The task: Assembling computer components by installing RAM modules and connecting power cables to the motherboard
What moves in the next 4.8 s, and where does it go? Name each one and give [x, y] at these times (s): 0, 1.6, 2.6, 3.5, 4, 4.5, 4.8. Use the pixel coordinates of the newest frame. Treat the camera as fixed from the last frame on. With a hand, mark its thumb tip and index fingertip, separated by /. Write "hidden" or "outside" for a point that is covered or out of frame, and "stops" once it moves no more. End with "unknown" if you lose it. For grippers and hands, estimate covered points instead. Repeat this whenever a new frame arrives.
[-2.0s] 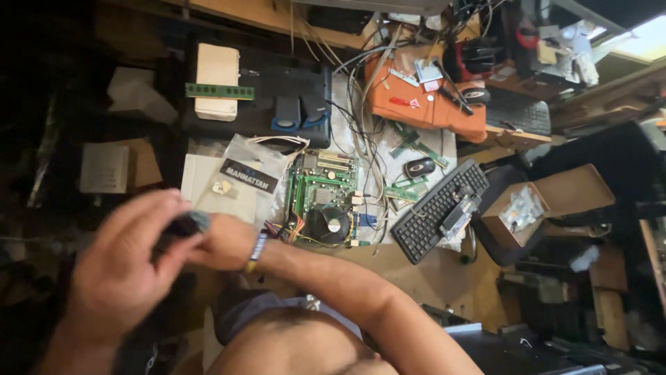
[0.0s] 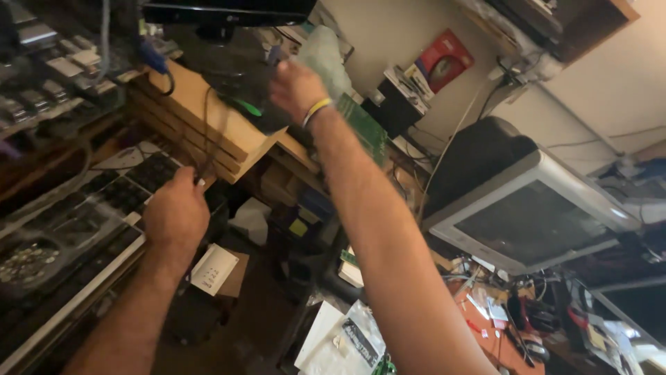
black graphics card: hidden outside outside [445, 374] outside stops
right hand: [285, 65]/[285, 62] outside outside outside/[411, 361] outside/[409, 360] stops

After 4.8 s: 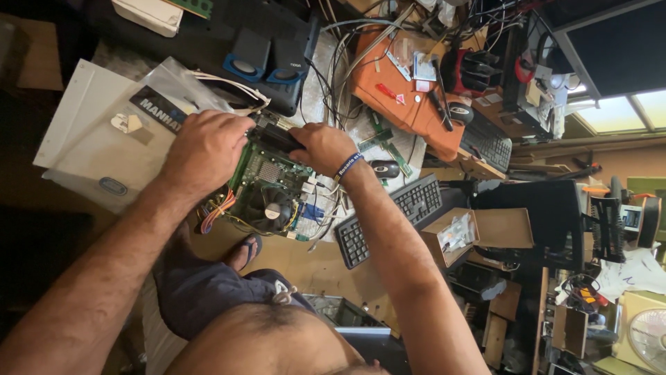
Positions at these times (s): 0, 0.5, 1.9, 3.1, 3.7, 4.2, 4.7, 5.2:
black graphics card: [277, 136] [278, 142] [310, 162] [308, 160] [311, 154] [315, 156] [308, 158] [298, 160]
left hand: [245, 143]/[253, 122] [256, 142]/[262, 125] [293, 167]/[300, 150] [294, 167]/[302, 151] [295, 161]/[298, 147] [299, 161]/[302, 144] [294, 164]/[295, 149] [273, 166]/[277, 151]
right hand: [292, 159]/[291, 135] [291, 163]/[290, 139] [335, 174]/[340, 177] [349, 183]/[351, 183] [339, 165]/[344, 141] [347, 160]/[348, 144] [339, 164]/[339, 149] [328, 180]/[334, 161]

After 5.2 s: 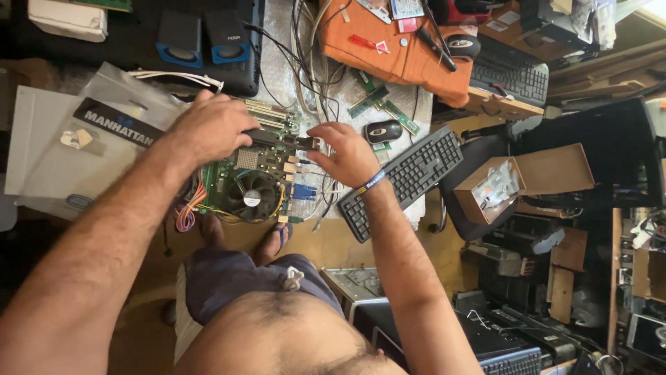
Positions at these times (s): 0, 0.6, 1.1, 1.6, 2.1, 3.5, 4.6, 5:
black graphics card: [271, 139] [266, 133] [265, 133] [257, 133] [250, 133] [251, 114] [264, 92] [263, 89]
left hand: [248, 149]/[249, 133] [250, 142]/[250, 145] [252, 146]/[249, 141] [251, 124]/[248, 111] [244, 136]/[236, 123] unknown
right hand: [304, 154]/[307, 132] [273, 151]/[273, 134] [269, 146]/[273, 132] [267, 154]/[272, 133] [261, 131]/[263, 128] [253, 142]/[255, 115] [255, 122]/[256, 98] [266, 109]/[251, 99]

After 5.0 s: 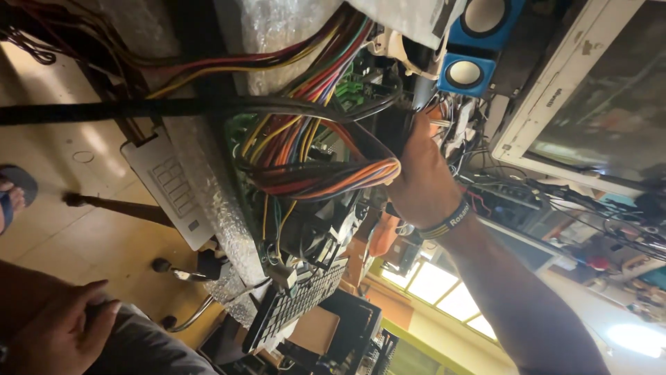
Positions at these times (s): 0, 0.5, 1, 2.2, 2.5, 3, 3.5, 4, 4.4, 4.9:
black graphics card: [393, 130] [396, 131] [377, 132] [371, 126] [362, 121] [336, 135] stops
VGA cable with blue plug: [318, 265] [318, 265] [318, 265] [318, 265] [318, 265] [318, 265] [319, 262] [326, 263] [339, 282] [396, 246]
left hand: [117, 307]/[107, 285] [129, 300]/[116, 276] [29, 342]/[4, 315] [94, 327]/[72, 305] outside/[105, 364] [388, 232]/[433, 205] [349, 191]/[379, 169] [350, 190]/[378, 165] [367, 195]/[383, 169] [374, 215]/[398, 170]
right hand: [396, 156]/[395, 129] [386, 152]/[393, 126] [391, 151]/[407, 146] [374, 148]/[391, 140] [419, 185]/[435, 150] [295, 274]/[301, 261] [305, 270]/[302, 264] [315, 269]/[309, 265] [328, 283]/[329, 279] [370, 263]/[378, 247]

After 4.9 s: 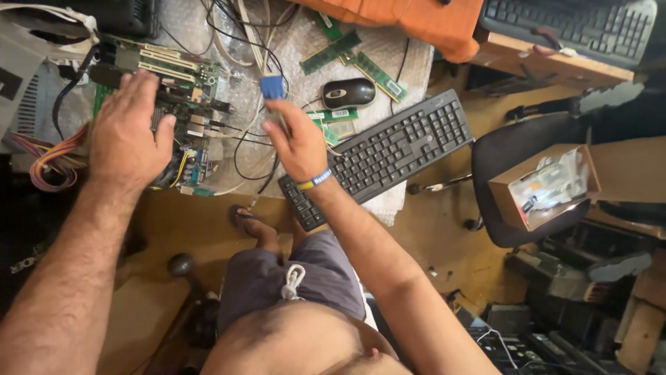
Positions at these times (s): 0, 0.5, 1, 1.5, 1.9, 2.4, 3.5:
black graphics card: [166, 92] [174, 90] [180, 90] [174, 93] [174, 97] [176, 98] [147, 97]
VGA cable with blue plug: [273, 89] [244, 96] [224, 102] [218, 98] [217, 101] stops
left hand: [174, 118]/[153, 75] [162, 76]/[160, 63] [178, 83]/[182, 71] [184, 91]/[184, 79] [184, 92]/[184, 76] [186, 100]/[190, 83] [188, 151]/[172, 101]
right hand: [265, 126]/[272, 103] [257, 124]/[255, 97] [233, 109]/[239, 99] [228, 106]/[233, 96] [226, 111]/[230, 99] [224, 112]/[230, 97] [237, 134]/[250, 84]

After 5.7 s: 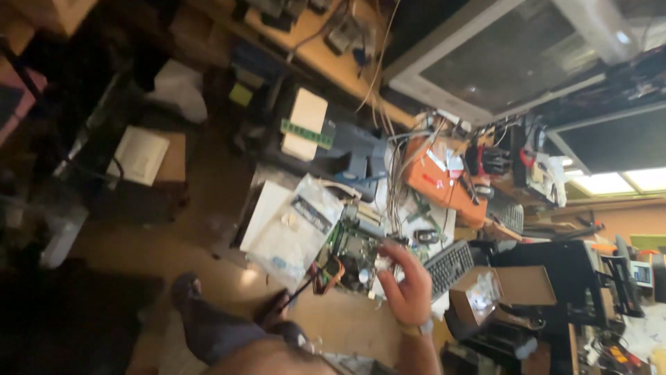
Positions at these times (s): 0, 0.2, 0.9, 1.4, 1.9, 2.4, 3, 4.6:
black power cord: hidden hidden [236, 284] [241, 287] [229, 243] [237, 245] [238, 246] hidden
right hand: [381, 269]/[384, 244] [336, 251]/[356, 214] [238, 297]/[242, 272] [233, 305]/[246, 270] [260, 218]/[269, 189] [262, 220]/[275, 190] [262, 220]/[273, 188] [421, 285]/[425, 278]

